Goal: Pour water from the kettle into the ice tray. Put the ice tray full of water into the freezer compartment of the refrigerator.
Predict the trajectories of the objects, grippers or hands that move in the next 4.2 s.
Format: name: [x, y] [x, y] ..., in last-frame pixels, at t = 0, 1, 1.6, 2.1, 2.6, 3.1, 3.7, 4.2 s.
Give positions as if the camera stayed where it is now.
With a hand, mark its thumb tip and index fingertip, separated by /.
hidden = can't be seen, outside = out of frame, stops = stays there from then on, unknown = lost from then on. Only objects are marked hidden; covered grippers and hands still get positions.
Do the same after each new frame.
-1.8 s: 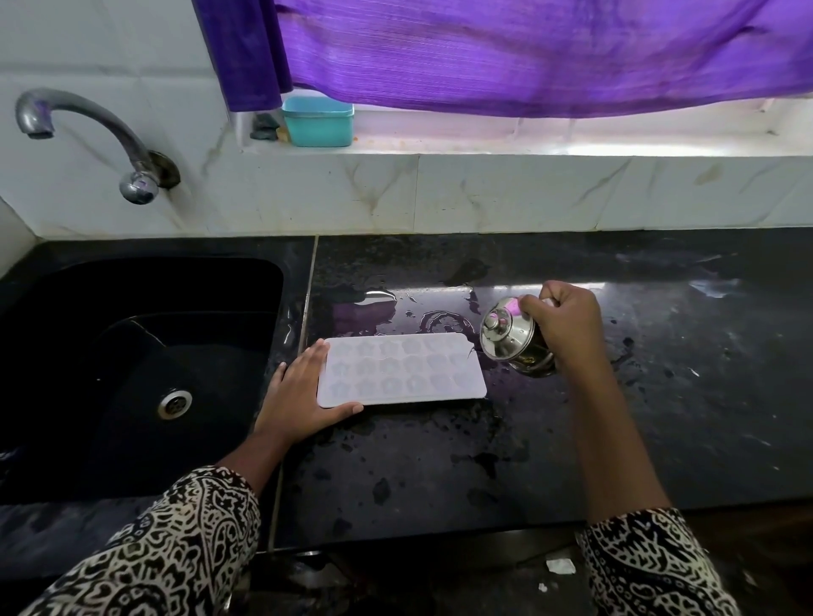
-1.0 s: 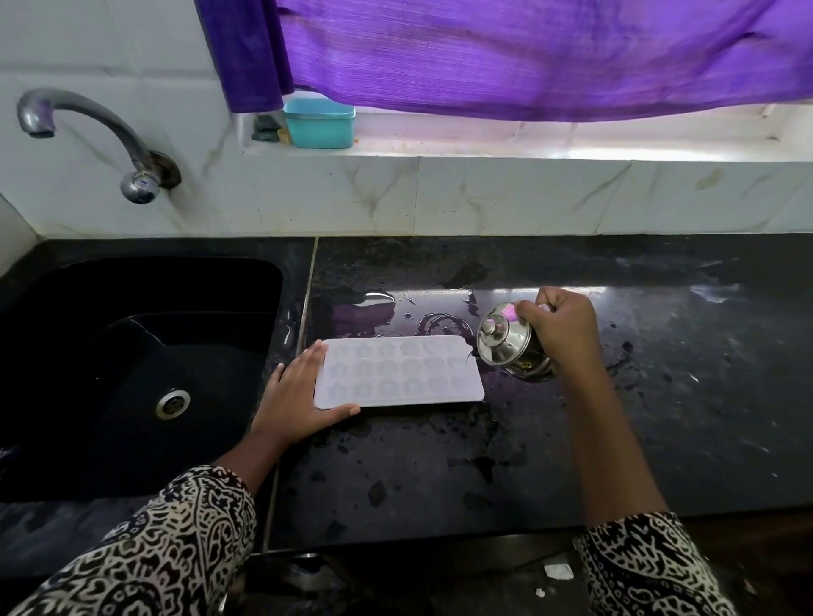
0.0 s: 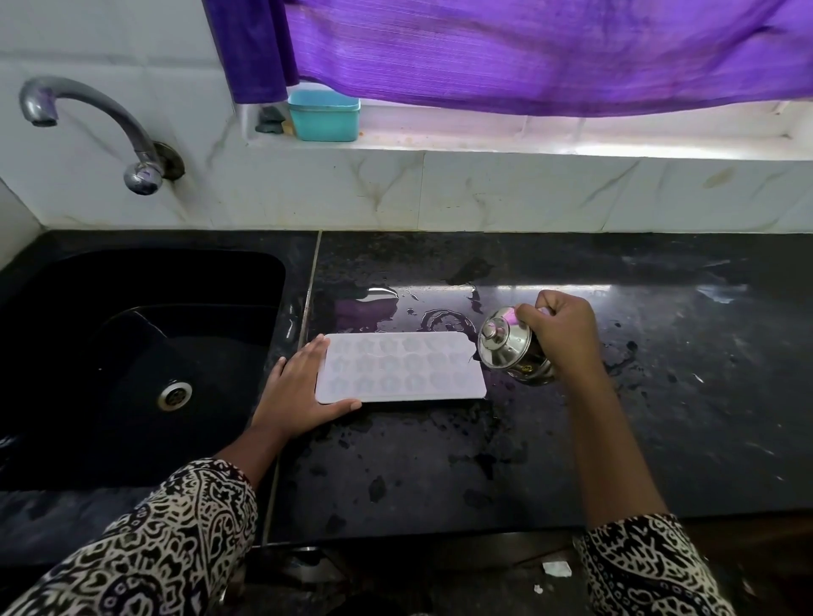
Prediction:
small steel kettle: [514, 345] [429, 280] [374, 289] stops
white plastic ice tray: [400, 367] [400, 367] [392, 366] [399, 365] [401, 369] [384, 359] [329, 373] [279, 460]
left hand: [360, 401]/[326, 337] [359, 400]/[325, 334] [358, 400]/[326, 333] [338, 368]/[308, 334] [316, 372]/[323, 359] [301, 362]/[304, 349] [239, 416]/[227, 389] [188, 581]/[162, 549]
right hand: [515, 309]/[541, 322] [447, 252]/[453, 251] [393, 270]/[403, 275] [456, 313]/[460, 316] [478, 375]/[477, 365] [461, 366]/[458, 348] [411, 354]/[406, 334] [356, 382]/[343, 372]

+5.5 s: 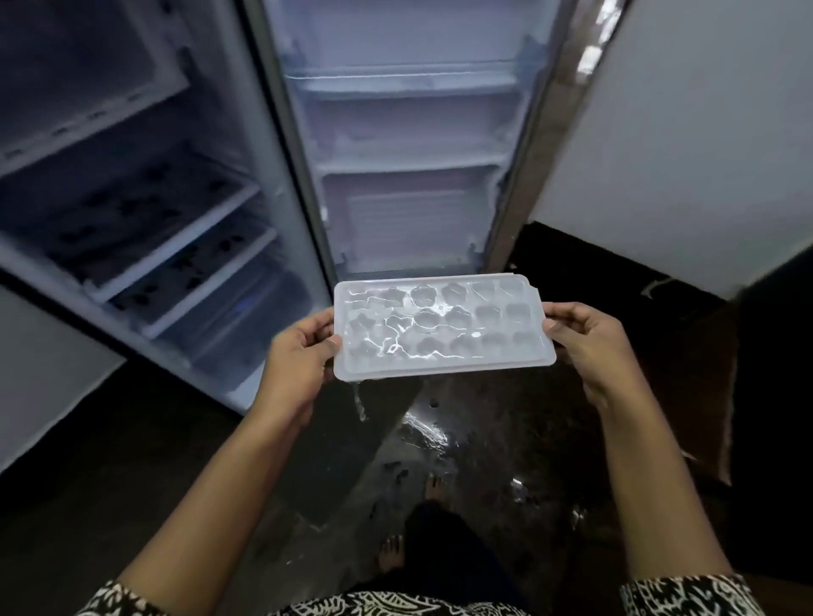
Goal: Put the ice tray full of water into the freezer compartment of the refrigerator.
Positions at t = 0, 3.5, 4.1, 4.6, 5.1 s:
white plastic ice tray: [442, 325] [43, 84] [38, 80] [44, 75] [44, 75]
maroon refrigerator door: [419, 133] [419, 133] [419, 133] [419, 133] [471, 48]
left hand: [336, 341]/[346, 308] outside [43, 125]/outside [189, 93]/[163, 79] [412, 79]/[412, 39]
right hand: [544, 321]/[537, 307] [124, 62]/[103, 49] [104, 93]/[93, 66] [226, 83]/[218, 72] [469, 78]/[472, 56]

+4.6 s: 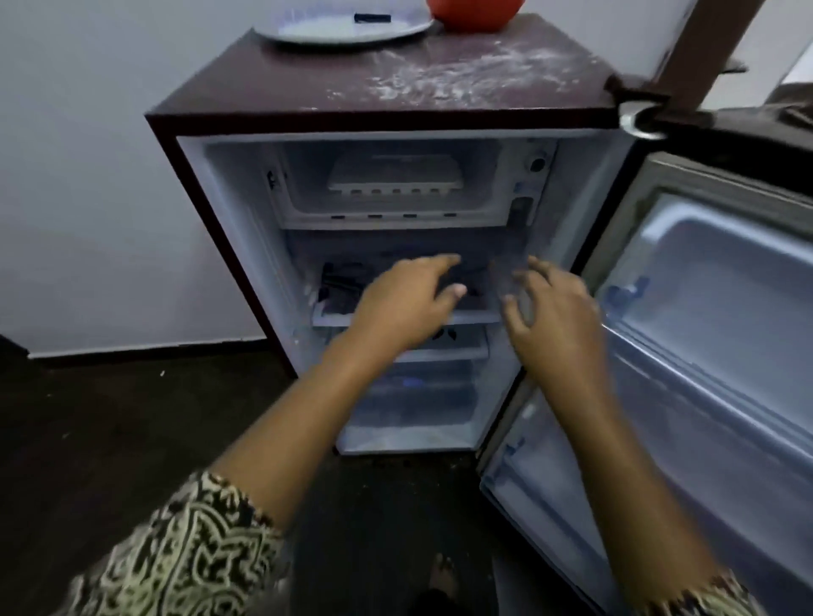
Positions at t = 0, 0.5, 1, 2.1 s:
maroon refrigerator door: [686, 368] outside outside [322, 379]
left hand: [462, 283]/[456, 250] outside [685, 516]/[744, 471] [35, 241]/[89, 228]
right hand: [510, 293]/[517, 270] outside outside [74, 228]/[114, 213]

